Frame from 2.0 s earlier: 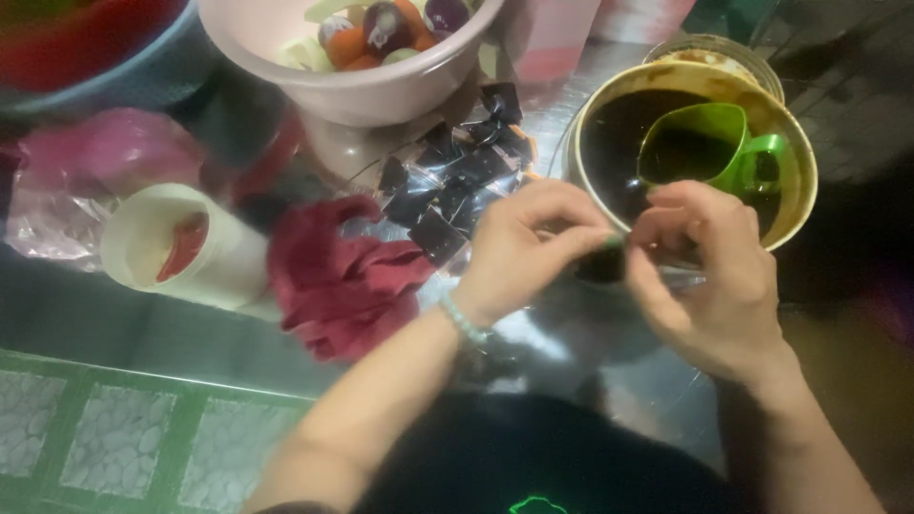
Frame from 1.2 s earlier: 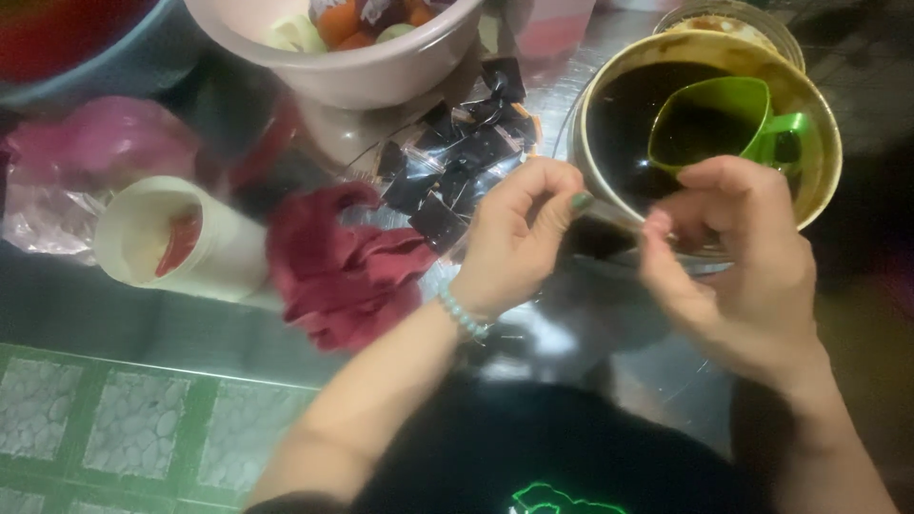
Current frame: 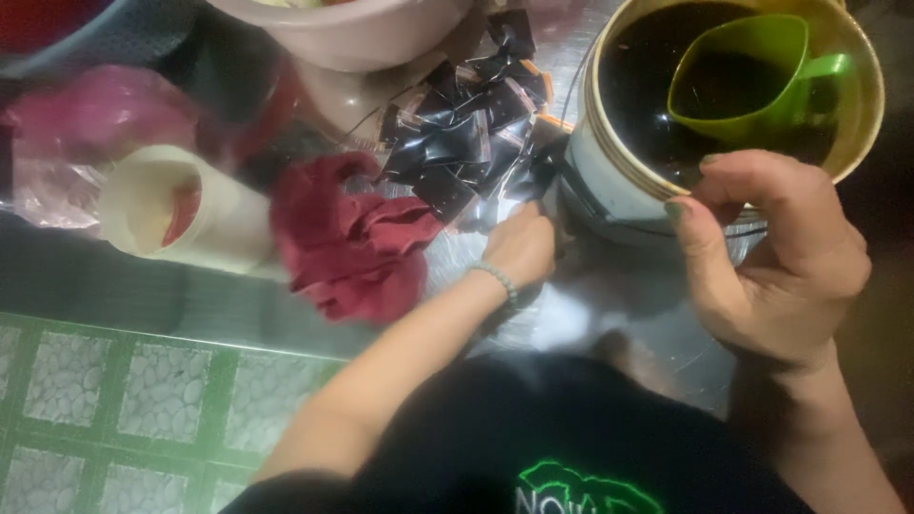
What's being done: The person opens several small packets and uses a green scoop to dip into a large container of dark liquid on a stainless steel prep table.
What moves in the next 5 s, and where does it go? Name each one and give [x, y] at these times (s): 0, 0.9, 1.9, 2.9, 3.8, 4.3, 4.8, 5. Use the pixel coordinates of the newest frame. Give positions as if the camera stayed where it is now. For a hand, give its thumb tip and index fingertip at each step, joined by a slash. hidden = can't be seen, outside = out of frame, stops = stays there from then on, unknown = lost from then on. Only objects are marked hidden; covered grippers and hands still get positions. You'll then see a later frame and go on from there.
green plastic scoop: [743, 77] [743, 77] [743, 77] [743, 77] [713, 69] [756, 44] [757, 23] [770, 17]
small clear zip bag: hidden [561, 228] [565, 230] [589, 239] [584, 174] [608, 148] [607, 167] [608, 170]
left hand: [544, 257]/[540, 244] [541, 214]/[548, 205] [561, 225]/[569, 226] [584, 290]/[580, 259] [591, 176]/[579, 161] [597, 160]/[602, 143] [608, 158]/[601, 140] [608, 160]/[601, 141]
right hand: [678, 206]/[712, 168] [587, 230]/[574, 200] [581, 221]/[578, 201] [606, 235]/[600, 209] [730, 28]/[760, 1] [841, 55]/[848, 58] [862, 61]/[890, 30] [874, 61]/[908, 40]

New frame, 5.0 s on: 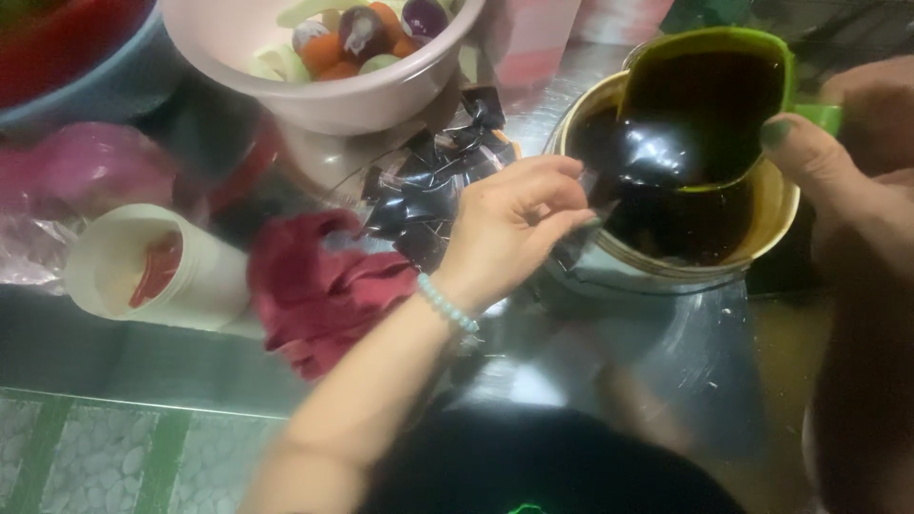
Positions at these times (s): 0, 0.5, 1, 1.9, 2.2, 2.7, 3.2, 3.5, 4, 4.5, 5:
green plastic scoop: [707, 109] [735, 92] [691, 147] stops
small clear zip bag: [584, 224] [583, 217] [585, 225] [596, 246] [598, 259] [583, 273] [528, 193] hidden hidden hidden hidden
left hand: [584, 216]/[578, 199] [584, 215]/[576, 203] [591, 221]/[580, 205] [575, 231]/[584, 218] [593, 244]/[597, 236] [589, 255]/[585, 251] [495, 155]/[499, 153] [498, 171]/[491, 162] [517, 303]/[516, 302] [535, 315]/[527, 294] [521, 293]/[524, 283]
right hand: [786, 144]/[809, 129] [761, 146]/[795, 107] [678, 189]/[718, 133] [631, 252]/[667, 192] [621, 261]/[648, 199] [601, 267]/[630, 206] [645, 245]/[679, 191] [679, 234]/[726, 194] [651, 248]/[685, 203] [610, 272]/[629, 231] [563, 313]/[551, 270]

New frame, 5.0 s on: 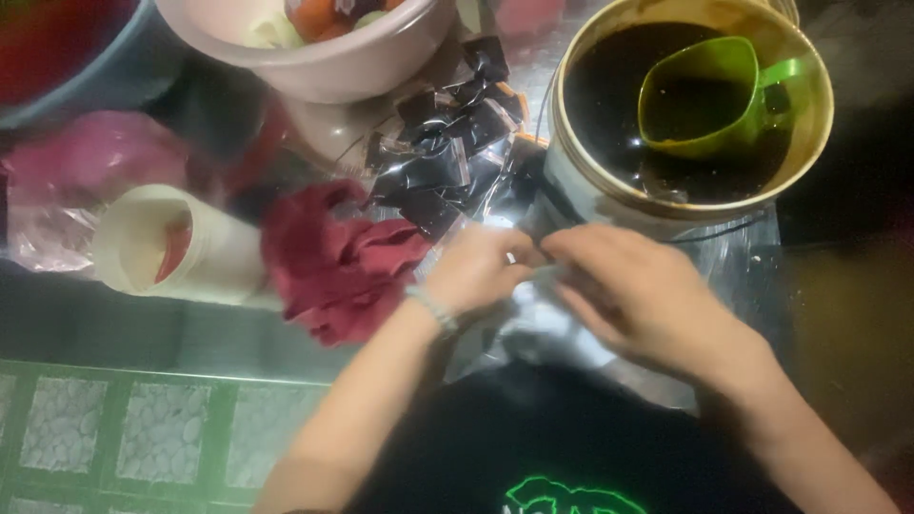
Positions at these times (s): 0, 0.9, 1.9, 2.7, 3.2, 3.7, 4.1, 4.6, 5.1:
green plastic scoop: [703, 96] [703, 96] [703, 96] [703, 96] [703, 96] [672, 100] [702, 62] [716, 55] [731, 43]
small clear zip bag: [536, 280] [535, 237] [549, 254] [562, 260] [547, 214] [582, 205] [587, 173] [589, 184] [590, 192]
left hand: [531, 271]/[534, 261] [529, 233]/[537, 223] [539, 257]/[544, 256] [550, 302]/[548, 283] [548, 228]/[541, 210] [585, 209]/[578, 194] [585, 184]/[576, 171] stops
right hand: [566, 293]/[551, 248] [558, 253]/[551, 221] [563, 233]/[565, 211] [593, 276]/[582, 243] [771, 139]/[818, 59] [677, 110]/[692, 91] [785, 65]/[786, 67] [818, 88]/[839, 52] [817, 93]/[824, 76]

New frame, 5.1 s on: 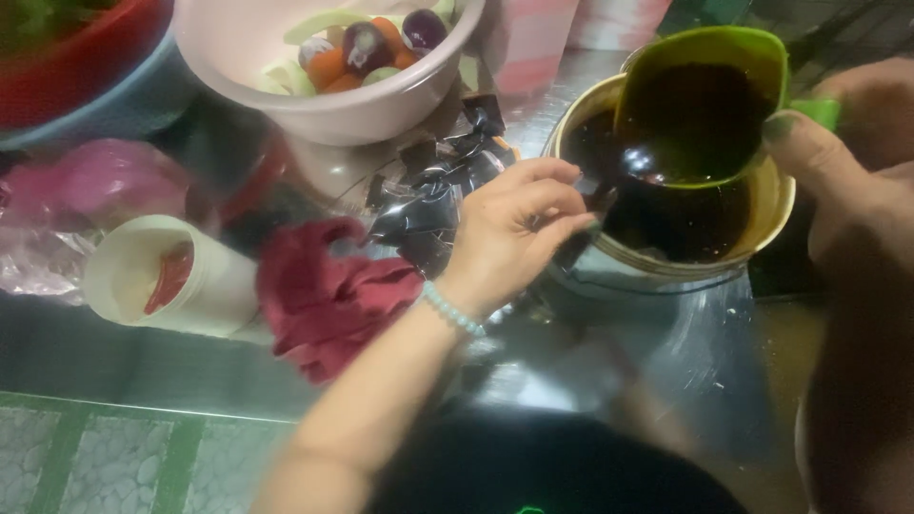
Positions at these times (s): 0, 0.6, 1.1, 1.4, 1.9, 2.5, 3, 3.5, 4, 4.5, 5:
green plastic scoop: [703, 107] [681, 164] [679, 154] stops
small clear zip bag: [584, 226] [582, 220] [590, 239] [585, 249] [588, 248] [579, 268] [507, 195] hidden hidden hidden hidden
small clear zip bag: hidden hidden hidden hidden hidden hidden hidden hidden [568, 295] [561, 268] [556, 263]
left hand: [584, 220]/[576, 207] [581, 218]/[575, 207] [576, 232]/[583, 215] [558, 238]/[575, 216] [575, 231]/[575, 229] [581, 246]/[579, 249] [475, 158]/[472, 162] [528, 289]/[523, 276] [540, 291]/[539, 283] [558, 263]/[562, 255] [551, 258]/[559, 252]
right hand: [772, 151]/[776, 138] [725, 163]/[736, 165] [609, 255]/[610, 225] [624, 260]/[608, 237] [617, 257]/[638, 185] [590, 260]/[608, 198] [651, 249]/[685, 190] [663, 263]/[690, 206] [605, 296]/[603, 254] [590, 270]/[584, 239] [587, 279]/[576, 248]

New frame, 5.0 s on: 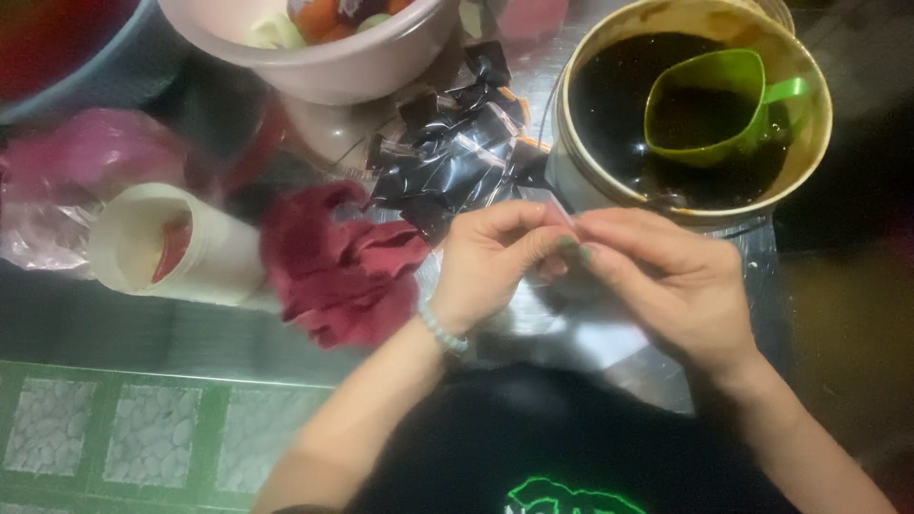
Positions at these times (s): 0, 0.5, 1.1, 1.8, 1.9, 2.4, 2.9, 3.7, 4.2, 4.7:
green plastic scoop: [708, 106] [708, 106] [708, 106] [708, 106] [708, 106] [700, 118] [663, 88] [709, 68] [713, 62] [704, 110]
small clear zip bag: [561, 240] [575, 248] [589, 248] [584, 260] [584, 269] [555, 203] [571, 192] [589, 186] [586, 193] [578, 181]
left hand: [557, 234]/[566, 228] [561, 237]/[569, 228] [582, 271]/[583, 280] [546, 293]/[583, 263] [560, 311]/[574, 289] [536, 221]/[549, 206] [561, 205]/[562, 189] [584, 193]/[582, 175] [578, 195]/[574, 178] [570, 182]/[568, 171]
right hand: [594, 256]/[583, 224] [596, 242]/[578, 223] [600, 231]/[610, 217] [602, 263]/[602, 241] [605, 266]/[605, 240] [761, 155]/[777, 114] [703, 77]/[707, 88] [805, 79]/[817, 86] [815, 85]/[827, 71] [764, 114]/[776, 107]

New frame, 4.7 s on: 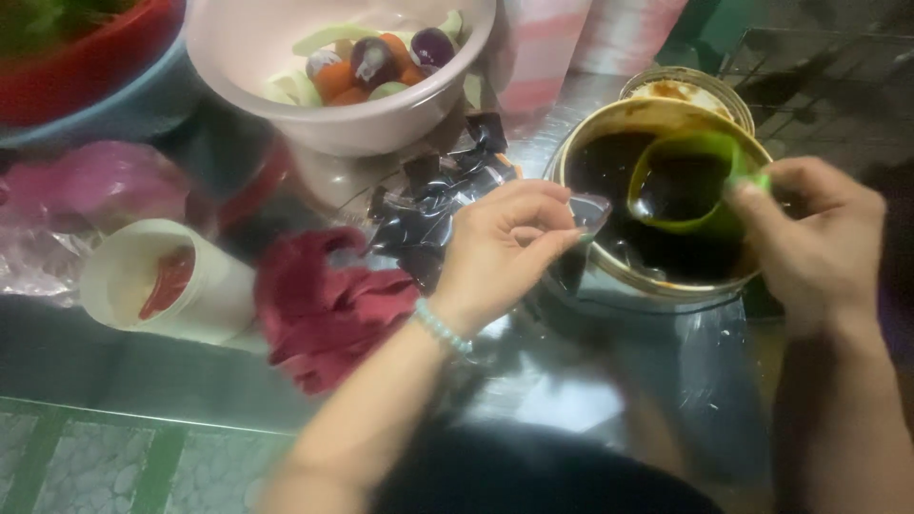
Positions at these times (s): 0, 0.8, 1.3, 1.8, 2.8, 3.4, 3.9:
small clear zip bag: [580, 234] [583, 297] [578, 305] [572, 328] hidden hidden hidden
left hand: [573, 234]/[571, 224] [553, 293]/[577, 249] [562, 294]/[566, 288] [567, 311]/[565, 309] [526, 264]/[527, 248] [559, 352]/[543, 345] [546, 312]/[527, 290]
right hand: [737, 188]/[746, 184] [625, 335]/[617, 305] [603, 326]/[610, 277] [587, 319]/[595, 275] [627, 296]/[643, 269] [628, 322]/[629, 289] [583, 330]/[578, 305]

